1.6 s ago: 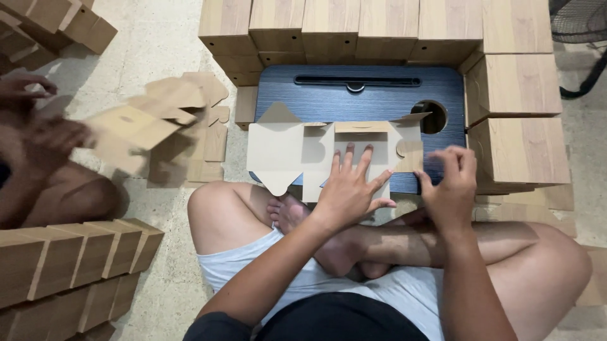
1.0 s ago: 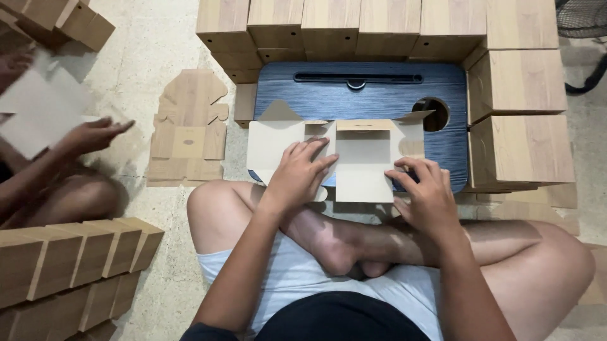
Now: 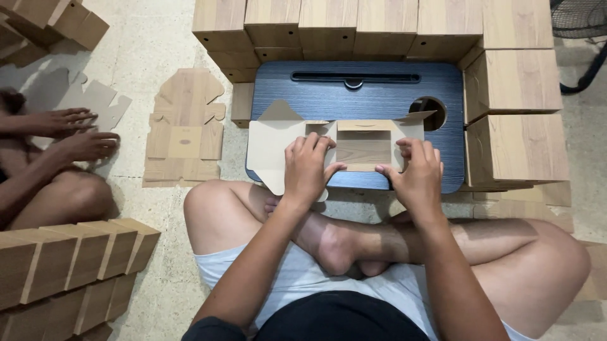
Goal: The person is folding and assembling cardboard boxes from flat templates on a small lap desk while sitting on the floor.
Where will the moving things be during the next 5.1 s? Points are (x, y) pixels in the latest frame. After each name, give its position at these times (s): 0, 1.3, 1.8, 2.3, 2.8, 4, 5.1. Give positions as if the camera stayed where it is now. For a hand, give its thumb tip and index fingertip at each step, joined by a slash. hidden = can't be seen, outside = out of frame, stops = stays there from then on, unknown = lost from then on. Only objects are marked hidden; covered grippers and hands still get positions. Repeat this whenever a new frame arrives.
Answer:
left hand: (343, 167)/(333, 146) (343, 171)/(332, 140) (295, 165)/(303, 149) (304, 165)/(309, 154) (318, 167)/(306, 148) (274, 167)/(273, 149) (276, 170)/(272, 148)
right hand: (378, 171)/(400, 145) (378, 170)/(399, 142) (335, 207)/(333, 180) (315, 171)/(338, 157) (330, 173)/(343, 139) (300, 180)/(299, 168) (284, 175)/(300, 145)

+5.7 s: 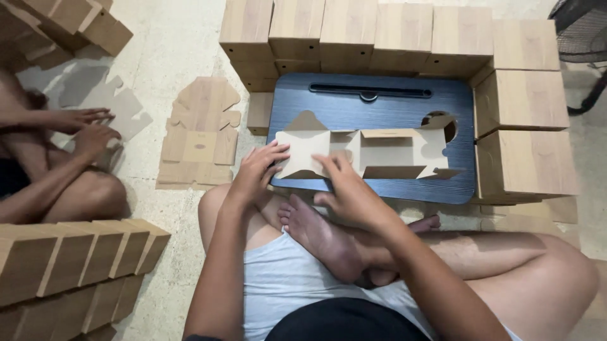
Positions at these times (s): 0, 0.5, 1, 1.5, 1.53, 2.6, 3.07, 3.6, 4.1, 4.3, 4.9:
wood-grain cardboard box folded from a flat template: (370, 153) (377, 157) (376, 156) (378, 156) (378, 156) (381, 158) (375, 159) (374, 158) (378, 156) (377, 156) (380, 144)
left hand: (282, 167)/(291, 155) (354, 174)/(356, 152) (381, 171)/(386, 171) (384, 176)/(386, 178) (383, 177)/(386, 177) (386, 182)/(390, 179) (328, 183)/(335, 173) (362, 181)/(360, 180) (378, 175)/(374, 179) (383, 180)/(381, 180) (352, 158)/(355, 154)
right hand: (314, 203)/(311, 156) (450, 194)/(455, 159) (447, 191)/(444, 186) (427, 186)/(429, 187) (428, 186)/(428, 186) (405, 180)/(404, 186) (414, 182)/(407, 187) (417, 180)/(408, 187) (417, 179)/(409, 188) (417, 180)/(408, 187) (389, 196)/(381, 189)

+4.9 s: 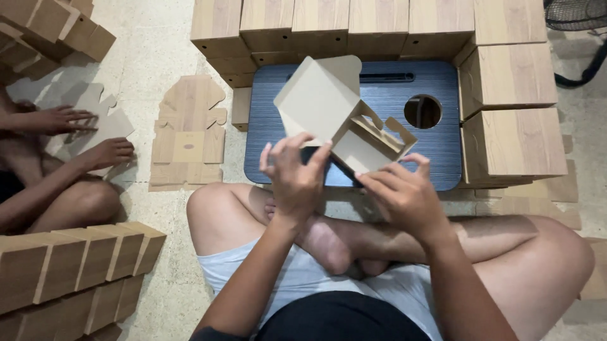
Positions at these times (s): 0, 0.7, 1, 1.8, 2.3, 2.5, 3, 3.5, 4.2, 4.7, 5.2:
wood-grain cardboard box folded from a flat template: (353, 133) (359, 128) (378, 144) (385, 139) (387, 135) (387, 135) (386, 133) (386, 133) (383, 132) (380, 133) (379, 134)
left hand: (325, 149)/(328, 145) (322, 155)/(324, 129) (337, 124)/(349, 114) (344, 172)/(350, 156) (342, 163)/(355, 155) (343, 164)/(356, 154) (344, 164)/(358, 154) (345, 164)/(358, 153) (348, 169)/(361, 158) (346, 165)/(355, 157) (337, 160)/(342, 155)
right hand: (366, 185)/(357, 179) (387, 180)/(379, 173) (367, 203)/(358, 175) (391, 169)/(387, 163) (403, 162)/(401, 164) (400, 161)/(399, 164) (390, 155)/(386, 160) (391, 154)/(387, 160) (387, 158)/(380, 168) (390, 158)/(378, 165) (383, 158)/(374, 166)

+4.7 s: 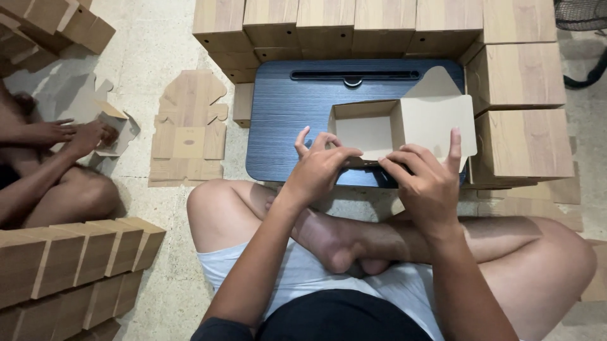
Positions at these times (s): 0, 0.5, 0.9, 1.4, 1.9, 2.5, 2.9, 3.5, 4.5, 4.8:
wood-grain cardboard box folded from a flat template: (384, 131) (383, 131) (383, 129) (381, 130) (382, 130) (370, 140) (348, 151) (353, 159) (376, 208) (378, 211)
left hand: (348, 163)/(358, 154) (340, 157)/(345, 152) (352, 159)/(358, 151) (360, 165)/(365, 158) (361, 166)/(368, 155) (376, 189)/(325, 171) (350, 173)/(308, 123) (354, 193)/(317, 121) (375, 258)/(371, 163) (376, 261)/(375, 164)
right hand: (394, 156)/(382, 163) (387, 156)/(378, 164) (390, 156)/(381, 163) (391, 158)/(381, 164) (392, 160)/(381, 161) (381, 160)/(370, 167) (403, 175)/(420, 142) (430, 158)/(425, 145) (408, 192)/(410, 197) (402, 194)/(402, 200)

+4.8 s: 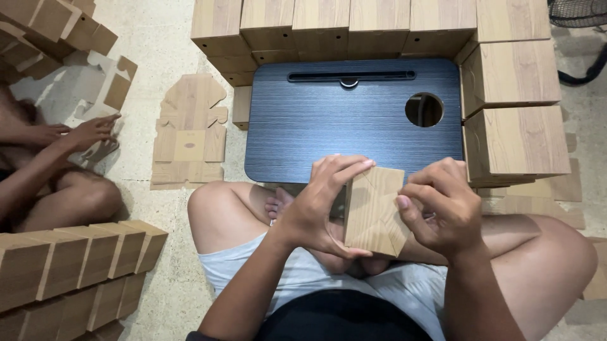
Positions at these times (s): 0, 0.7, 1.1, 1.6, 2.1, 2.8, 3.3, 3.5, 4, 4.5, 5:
wood-grain cardboard box folded from a flat template: (375, 210) (371, 191) (364, 178) (357, 171) (359, 175) (358, 180) (367, 183) stops
left hand: (374, 260)/(371, 164) (371, 235)/(358, 147) (352, 221)/(334, 131) (356, 182)/(329, 127) (353, 172)/(333, 131) (343, 160)/(332, 139) (365, 236)/(347, 141) (375, 232)/(351, 146) (378, 230)/(356, 151) stops
right hand: (399, 193)/(399, 199) (406, 218)/(389, 142) (387, 189)/(382, 141) (365, 221)/(391, 145) (364, 207)/(373, 157) (394, 184)/(370, 178) (388, 176)/(380, 171) (393, 173)/(388, 165) (387, 183)/(382, 186) (390, 179)/(387, 183) (384, 187)/(379, 183)

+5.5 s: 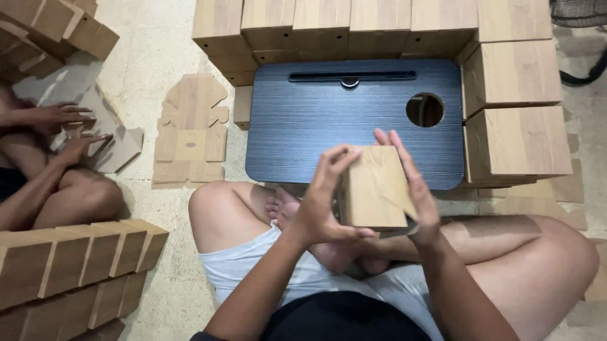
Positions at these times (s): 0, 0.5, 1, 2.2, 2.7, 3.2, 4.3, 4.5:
wood-grain cardboard box folded from a flat template: (374, 188) (359, 185) (362, 188) (366, 188) (363, 190) (237, 149) (244, 104) (244, 104)
left hand: (374, 242)/(358, 152) (347, 184)/(331, 132) (351, 194)/(331, 142) (353, 198)/(335, 142) (351, 202)/(332, 145) (253, 202)/(229, 170) (233, 179)/(241, 158) (237, 179)/(243, 158)
right hand: (419, 182)/(391, 132) (384, 198)/(380, 138) (385, 183)/(380, 138) (396, 187)/(388, 139) (394, 195)/(378, 147) (258, 179)/(239, 114) (257, 118)/(231, 92) (256, 117)/(233, 94)

